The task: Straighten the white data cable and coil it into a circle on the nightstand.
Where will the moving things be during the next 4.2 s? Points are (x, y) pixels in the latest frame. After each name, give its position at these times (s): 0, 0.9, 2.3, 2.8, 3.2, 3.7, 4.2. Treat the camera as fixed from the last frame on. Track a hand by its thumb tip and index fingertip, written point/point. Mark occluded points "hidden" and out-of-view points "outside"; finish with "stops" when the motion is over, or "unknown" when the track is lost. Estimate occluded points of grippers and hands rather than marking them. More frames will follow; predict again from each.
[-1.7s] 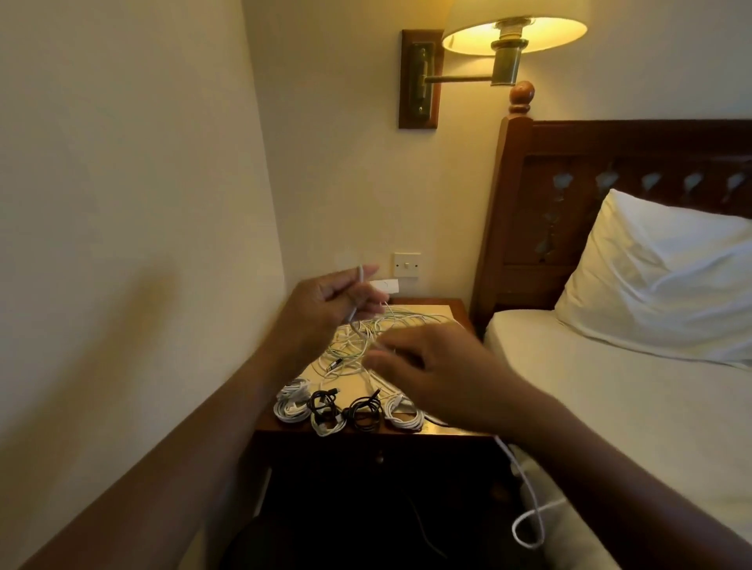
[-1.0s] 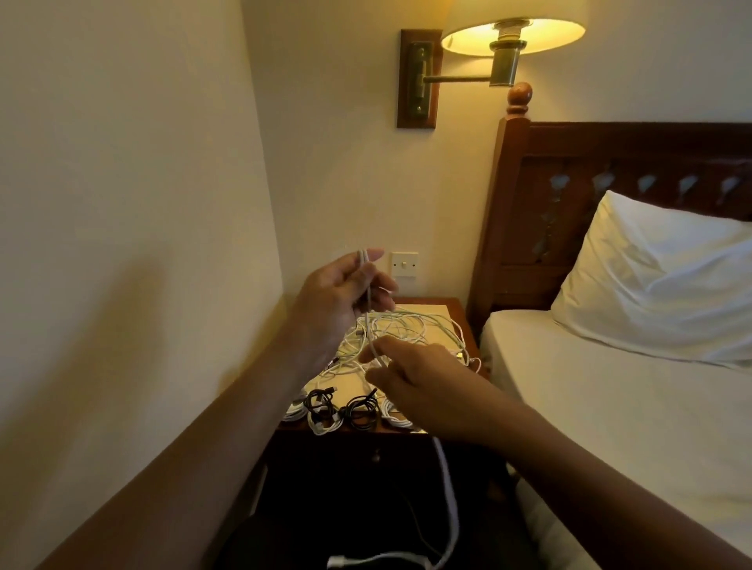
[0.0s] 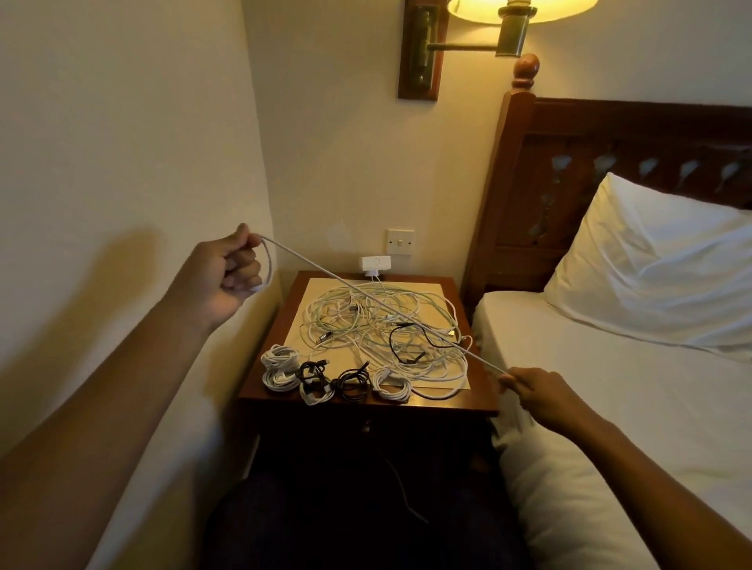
white data cable: (358, 290) (399, 307) (312, 295) (356, 361) (358, 369) (374, 409) (381, 408)
left hand: (245, 229)/(257, 243) (370, 283)/(383, 298) (276, 260)/(303, 264) (354, 346)/(373, 390) (338, 333)/(353, 358) (365, 378)/(386, 398) (372, 384)/(388, 388)
right hand: (503, 378)/(493, 386) (409, 340)/(396, 354) (412, 421)/(397, 433) (410, 304)/(398, 309) (395, 381)/(384, 372) (392, 391)/(376, 392) (380, 420)/(377, 402)

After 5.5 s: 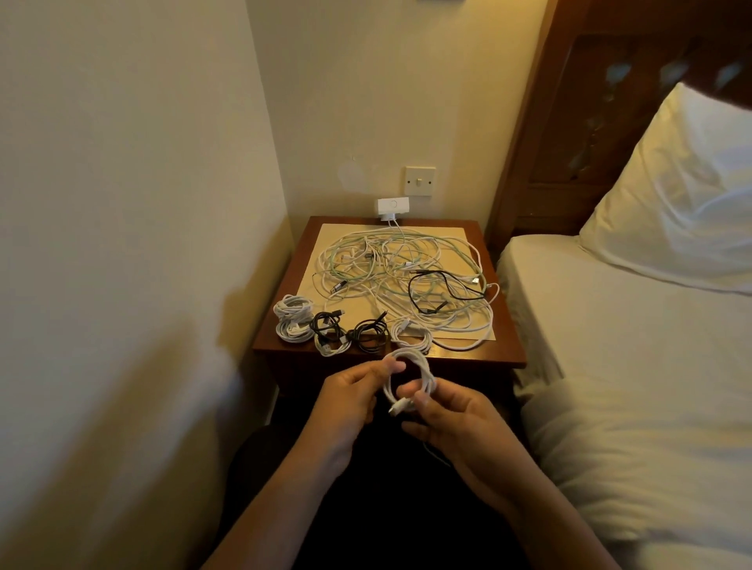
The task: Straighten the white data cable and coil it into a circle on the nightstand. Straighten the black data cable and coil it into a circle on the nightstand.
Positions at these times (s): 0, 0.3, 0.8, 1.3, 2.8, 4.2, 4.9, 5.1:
white data cable: (408, 378) (401, 393) (398, 392) (420, 383) (346, 305) (297, 283) stops
black data cable: (437, 290) (437, 290) (437, 290) (437, 290) (437, 290) (442, 212) (432, 114) (408, 163)
left hand: (391, 362)/(408, 367) (373, 370)/(391, 370) (392, 397)/(387, 379) (411, 383)/(405, 360) (331, 297)/(334, 285) (347, 196)/(350, 190) (307, 92)/(325, 106) (260, 117)/(273, 135)
right hand: (416, 394)/(397, 390) (409, 406)/(393, 409) (414, 398)/(401, 369) (422, 400)/(418, 371) (358, 313)/(357, 295) (445, 189)/(437, 184) (511, 126)/(494, 142) (524, 168)/(508, 186)

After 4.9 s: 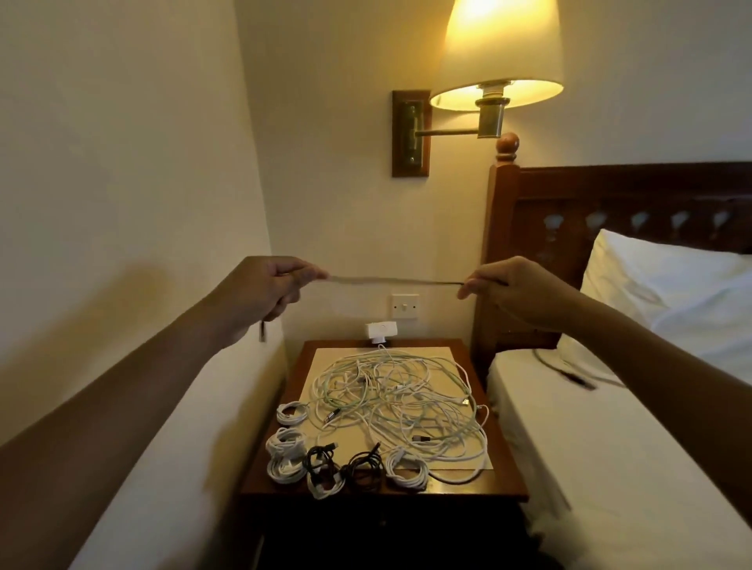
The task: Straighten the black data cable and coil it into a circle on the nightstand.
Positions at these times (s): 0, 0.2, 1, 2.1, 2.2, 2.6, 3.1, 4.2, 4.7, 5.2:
black data cable: (405, 281) (389, 316) (429, 364) (390, 379) (395, 376) (393, 377) (409, 423) (372, 400) (326, 422) (359, 435)
left hand: (308, 268)/(323, 276) (270, 284)/(280, 297) (331, 345)/(328, 369) (333, 367)/(330, 398) (332, 368)/(326, 400) (290, 337)/(293, 366) (379, 380)/(382, 406) (358, 407)/(384, 418) (323, 360)/(334, 348) (342, 436)/(360, 460)
right hand: (468, 285)/(457, 297) (484, 316)/(474, 331) (514, 383)/(513, 378) (429, 377)/(419, 382) (449, 375)/(438, 380) (481, 408)/(473, 405) (416, 462)/(395, 416) (375, 376)/(380, 382) (330, 488)/(338, 497) (410, 398)/(402, 397)

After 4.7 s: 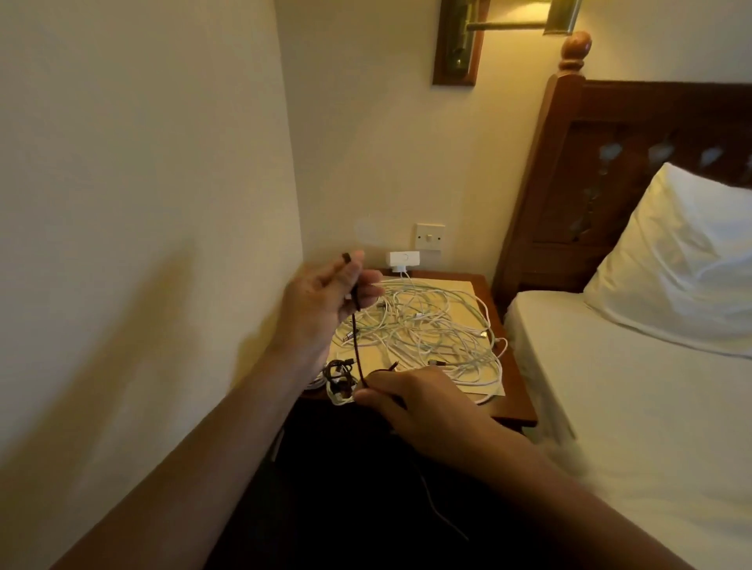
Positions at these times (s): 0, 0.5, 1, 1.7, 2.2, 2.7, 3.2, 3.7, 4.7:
black data cable: (356, 329) (389, 343) (405, 363) (405, 381) (383, 377) (411, 381) (408, 386) (410, 397) (415, 425)
left hand: (353, 271)/(364, 261) (372, 344)/(388, 367) (389, 351)/(400, 360) (389, 370)/(406, 377) (349, 343)/(371, 354) (392, 369)/(413, 370) (396, 371)/(412, 373) (402, 403)/(420, 385) (397, 406)/(406, 411)
right hand: (356, 390)/(362, 400) (442, 315)/(433, 314) (427, 361)/(422, 354) (413, 387)/(390, 387) (416, 392)/(399, 395) (435, 377)/(427, 366) (419, 409)/(403, 398) (411, 414)/(411, 432) (427, 417)/(417, 421)

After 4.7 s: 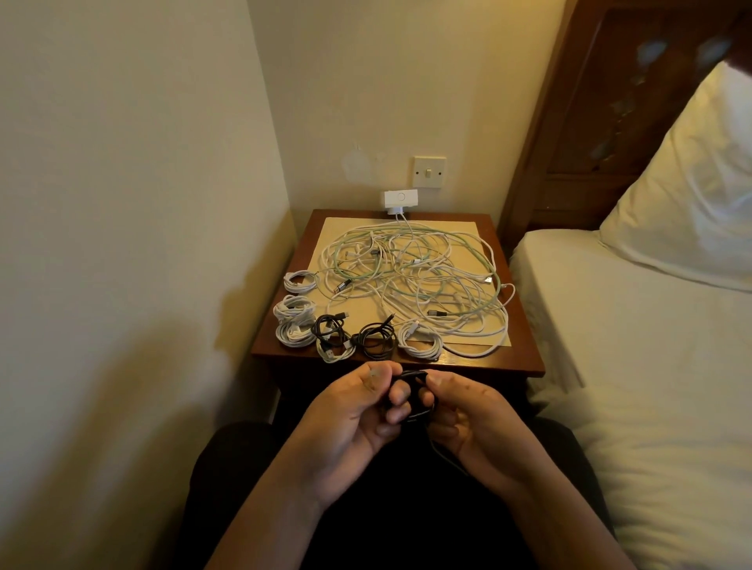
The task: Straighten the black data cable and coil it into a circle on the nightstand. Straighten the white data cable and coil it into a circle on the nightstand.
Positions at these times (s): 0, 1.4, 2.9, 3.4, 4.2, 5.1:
black data cable: (410, 394) (420, 334) stops
thin white data cable: hidden hidden outside outside (511, 96) (519, 256)
left hand: (390, 369)/(401, 374) (380, 319)/(389, 312) (388, 44)/(364, 34) outside (499, 40)/(484, 43) (257, 180)/(232, 197)
right hand: (425, 380)/(413, 384) (432, 325)/(434, 318) outside outside (511, 114)/(478, 141) (596, 271)/(586, 294)

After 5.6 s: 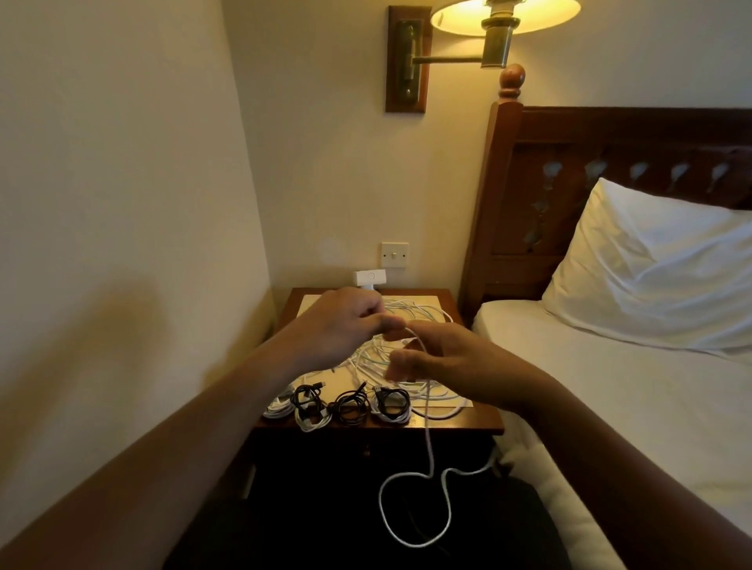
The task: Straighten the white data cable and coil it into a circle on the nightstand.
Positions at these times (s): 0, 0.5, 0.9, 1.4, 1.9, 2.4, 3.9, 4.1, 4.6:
thin white data cable: (427, 394) (408, 320) (383, 352) (366, 370) (381, 356) (390, 367) (360, 429) (363, 424) (356, 440)
left hand: (405, 318)/(382, 332) (358, 323)/(354, 322) (372, 344)/(373, 342) (337, 345)/(344, 360) (323, 347)/(331, 363) (280, 343)/(298, 360) (345, 429)/(358, 458) (352, 424)/(373, 439) (355, 411)/(365, 432)
right hand: (394, 353)/(383, 343) (414, 313)/(410, 322) (383, 350)/(368, 366) (370, 364)/(360, 377) (404, 357)/(393, 361) (463, 378)/(450, 383) (376, 408)/(374, 413) (376, 424)/(367, 438) (359, 438)/(354, 448)

